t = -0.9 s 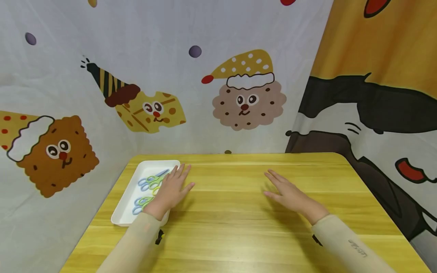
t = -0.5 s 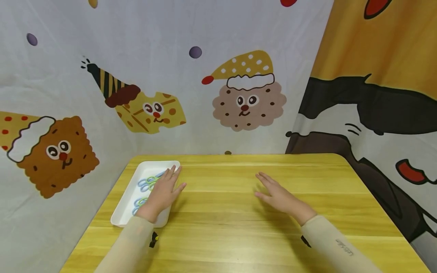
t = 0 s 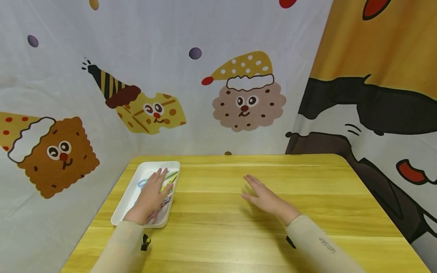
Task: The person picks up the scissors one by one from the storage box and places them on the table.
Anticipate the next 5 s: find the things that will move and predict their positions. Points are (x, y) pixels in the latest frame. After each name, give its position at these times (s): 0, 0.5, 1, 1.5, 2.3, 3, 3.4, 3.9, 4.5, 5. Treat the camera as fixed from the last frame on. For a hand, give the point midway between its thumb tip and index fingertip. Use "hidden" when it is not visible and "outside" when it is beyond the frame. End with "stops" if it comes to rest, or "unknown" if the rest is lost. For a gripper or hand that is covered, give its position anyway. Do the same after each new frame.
white plastic tray: (146, 194) (146, 194) (146, 194) (146, 194) (146, 194) (148, 194) (147, 194) (150, 194) (156, 194) (164, 194)
green craft scissors: (153, 200) (153, 200) (153, 200) (153, 200) (153, 200) (153, 200) (153, 200) (161, 198) (169, 199) (176, 199)
blue craft scissors: (149, 205) (149, 205) (149, 205) (149, 205) (149, 205) (149, 205) (149, 205) (155, 204) (164, 205) (172, 205)

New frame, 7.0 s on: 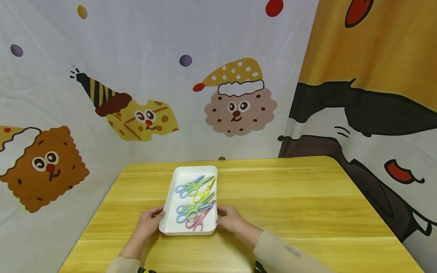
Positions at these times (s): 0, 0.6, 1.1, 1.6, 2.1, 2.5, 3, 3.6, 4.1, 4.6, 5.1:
white plastic tray: (190, 200) (199, 200) (206, 199) (212, 199) (216, 199) (222, 198) (228, 198) stops
green craft scissors: (197, 205) (206, 204) (213, 204) (218, 204) (223, 203) (228, 203) (234, 202) stops
blue craft scissors: (194, 211) (202, 210) (209, 210) (214, 210) (219, 209) (224, 209) (229, 208) (234, 209) stops
left hand: (165, 211) (173, 210) (180, 210) (186, 209) (192, 209) (198, 209) (204, 209) (207, 208) (208, 201) (230, 205) (234, 207)
right hand: (217, 217) (227, 216) (234, 216) (239, 216) (245, 216) (250, 215) (257, 215) (260, 215) (260, 215) (259, 213) (259, 207)

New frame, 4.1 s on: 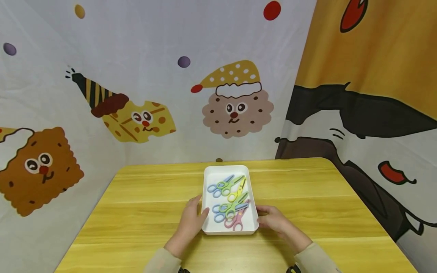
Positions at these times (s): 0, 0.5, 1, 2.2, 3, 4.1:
green craft scissors: (235, 204) (235, 204) (235, 204) (235, 203) (232, 201) (216, 186)
left hand: (206, 202) (228, 207) (232, 208) (234, 213) (231, 211) (216, 196)

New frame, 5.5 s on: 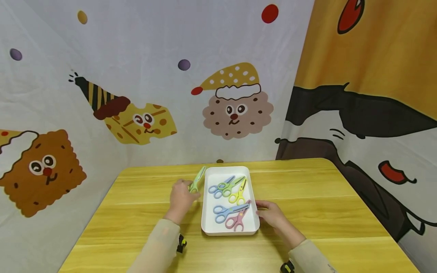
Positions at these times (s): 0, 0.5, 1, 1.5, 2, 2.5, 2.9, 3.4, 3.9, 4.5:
green craft scissors: (195, 182) (192, 184) (189, 188) (190, 190) stops
left hand: (196, 189) (192, 192) (189, 196) (191, 198) (191, 198) (191, 199) (191, 202) (192, 202) (191, 200) (191, 186)

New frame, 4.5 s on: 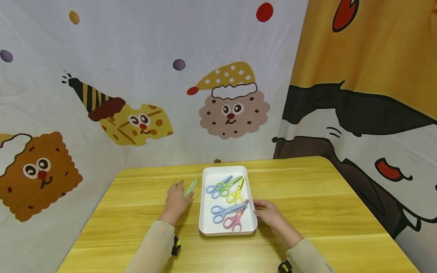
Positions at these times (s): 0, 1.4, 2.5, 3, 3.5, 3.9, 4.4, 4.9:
left hand: (188, 187) (218, 194) (229, 214) (227, 216) stops

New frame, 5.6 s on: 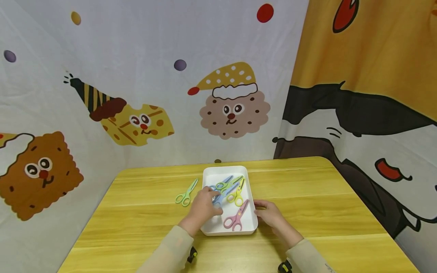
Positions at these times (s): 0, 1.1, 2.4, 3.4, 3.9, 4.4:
blue craft scissors: (223, 196) (210, 187) (191, 186) (178, 188) (173, 190) (171, 191)
left hand: (222, 204) (209, 195) (190, 192) (178, 194) (173, 197) (171, 198)

